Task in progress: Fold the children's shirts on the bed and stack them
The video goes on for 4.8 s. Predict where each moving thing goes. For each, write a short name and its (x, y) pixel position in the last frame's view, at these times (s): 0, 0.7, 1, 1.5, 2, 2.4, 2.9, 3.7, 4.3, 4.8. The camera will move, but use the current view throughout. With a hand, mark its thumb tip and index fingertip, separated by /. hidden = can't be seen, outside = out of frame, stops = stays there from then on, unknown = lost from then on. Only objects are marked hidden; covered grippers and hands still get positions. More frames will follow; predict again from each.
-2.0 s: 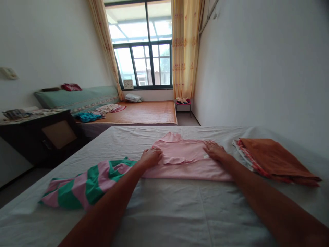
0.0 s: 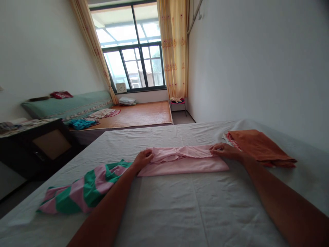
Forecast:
light pink shirt: (183, 161) (184, 159) (182, 160) (184, 161) (171, 163) (154, 168) (159, 163) (158, 162) (163, 162) (164, 161)
left hand: (154, 154)/(153, 158) (167, 161)/(167, 154) (164, 160)/(160, 153) (165, 162)/(161, 153) (142, 146)/(147, 147) (134, 145)/(141, 146) (151, 154)/(151, 149) (147, 154)/(149, 153) (160, 159)/(159, 153) (158, 158)/(156, 151)
right hand: (210, 151)/(210, 155) (172, 159)/(170, 153) (184, 158)/(186, 149) (210, 152)/(215, 147) (196, 147)/(197, 145) (149, 147)/(152, 149) (169, 153)/(167, 150) (170, 156)/(169, 151) (169, 158)/(169, 152) (169, 154)/(169, 153)

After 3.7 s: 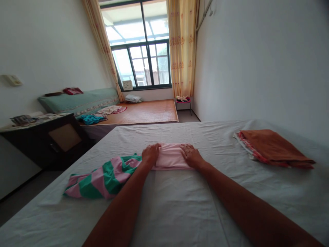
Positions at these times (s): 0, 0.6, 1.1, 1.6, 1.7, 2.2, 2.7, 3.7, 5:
light pink shirt: (172, 156) (176, 156) (177, 155) (231, 120) (268, 112) (266, 141) (275, 145) stops
green and pink striped shirt: (104, 178) (104, 178) (104, 178) (104, 178) (104, 178) (104, 178) (107, 176) (179, 167) (183, 159)
left hand: (159, 149)/(161, 148) (173, 154)/(171, 148) (171, 152)/(168, 146) (169, 149)/(169, 145) (169, 150)/(169, 146) (173, 155)/(172, 150) (135, 179)/(138, 169) unknown
right hand: (182, 151)/(180, 147) (181, 153)/(180, 147) (182, 149)/(181, 149) (240, 117)/(239, 114) (272, 118)/(274, 116) (282, 146)/(279, 148) (222, 152)/(219, 150) (197, 147)/(190, 140) (218, 135)/(212, 131)

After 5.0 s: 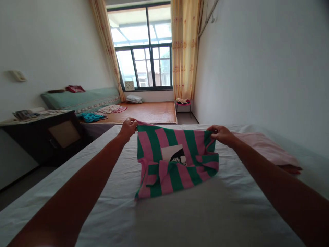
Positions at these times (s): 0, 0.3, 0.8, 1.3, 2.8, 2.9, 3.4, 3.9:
green and pink striped shirt: (176, 159) (179, 150) (180, 154) (188, 168) (179, 160) (179, 160) (179, 164) (185, 170)
left hand: (138, 123)/(137, 122) (157, 124)/(155, 120) (166, 153)/(170, 153) (156, 149)/(157, 150) (146, 175)/(157, 169) (148, 175)/(155, 171) (139, 186)/(147, 187) (142, 190)/(147, 193)
right hand: (210, 137)/(205, 133) (209, 131)/(204, 127) (215, 157)/(208, 156) (211, 148)/(210, 149) (214, 181)/(201, 170) (216, 182)/(201, 172) (229, 190)/(213, 184) (242, 194)/(236, 197)

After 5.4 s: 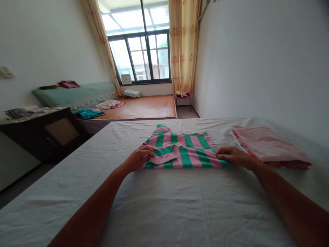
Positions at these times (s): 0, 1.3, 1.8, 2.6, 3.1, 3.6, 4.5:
green and pink striped shirt: (182, 151) (181, 150) (180, 151) (181, 160) (181, 163) (184, 165) (185, 166)
left hand: (152, 158)/(155, 160) (166, 168)/(169, 155) (144, 165)/(162, 159) (168, 162)/(171, 153) (161, 145)/(162, 145) (160, 132)/(158, 131) (146, 146)/(150, 142)
right hand: (217, 157)/(216, 159) (196, 164)/(190, 153) (214, 169)/(204, 159) (192, 165)/(185, 155) (205, 140)/(203, 136) (204, 141)/(201, 138) (218, 148)/(217, 148)

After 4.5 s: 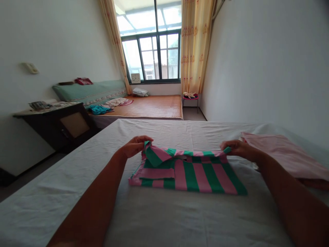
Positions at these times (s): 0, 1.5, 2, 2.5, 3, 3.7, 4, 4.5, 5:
green and pink striped shirt: (186, 170) (184, 175) (192, 171) (188, 172) (183, 172) (153, 174) (158, 173) (160, 171) (236, 122)
left hand: (148, 146)/(153, 142) (149, 160)/(156, 154) (164, 155)/(167, 151) (165, 153)/(167, 149) (158, 151)/(160, 148) (140, 143)/(146, 144) (157, 159)/(162, 154) (153, 154)/(157, 150) (149, 149)/(152, 146)
right hand: (224, 156)/(223, 155) (176, 166)/(172, 167) (162, 177)/(161, 161) (217, 164)/(214, 157) (216, 161)/(219, 162) (153, 150)/(152, 151) (157, 167)/(158, 156) (168, 164)/(172, 159) (256, 124)/(262, 124)

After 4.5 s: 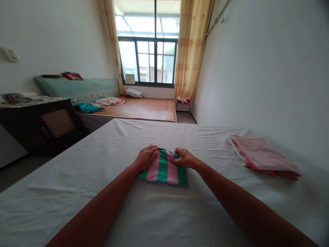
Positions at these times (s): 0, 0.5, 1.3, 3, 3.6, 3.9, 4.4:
light pink shirt: (263, 154) (263, 154) (263, 154) (214, 153) (117, 157) (117, 157) (122, 154)
green and pink striped shirt: (164, 168) (240, 123) (270, 146) (279, 151) (84, 129) (78, 151) (42, 159)
rust orange shirt: hidden hidden hidden (231, 165) (123, 165) stops
coral red shirt: (245, 159) (245, 159) (245, 159) (225, 134) (130, 146) (130, 146) (133, 149)
white shirt: (238, 154) hidden hidden (236, 138) (155, 139) (157, 148) (159, 149)
left hand: (157, 152)/(160, 148) (153, 147)/(154, 145) (154, 150)/(155, 147) (210, 144)/(206, 140) (101, 122)/(98, 124) (80, 139)/(76, 139) (122, 153)/(122, 155)
right hand: (172, 161)/(175, 157) (247, 126)/(251, 126) (265, 145)/(260, 140) (237, 148)/(220, 140) (155, 119)/(160, 121) (156, 130)/(160, 130) (135, 150)/(136, 151)

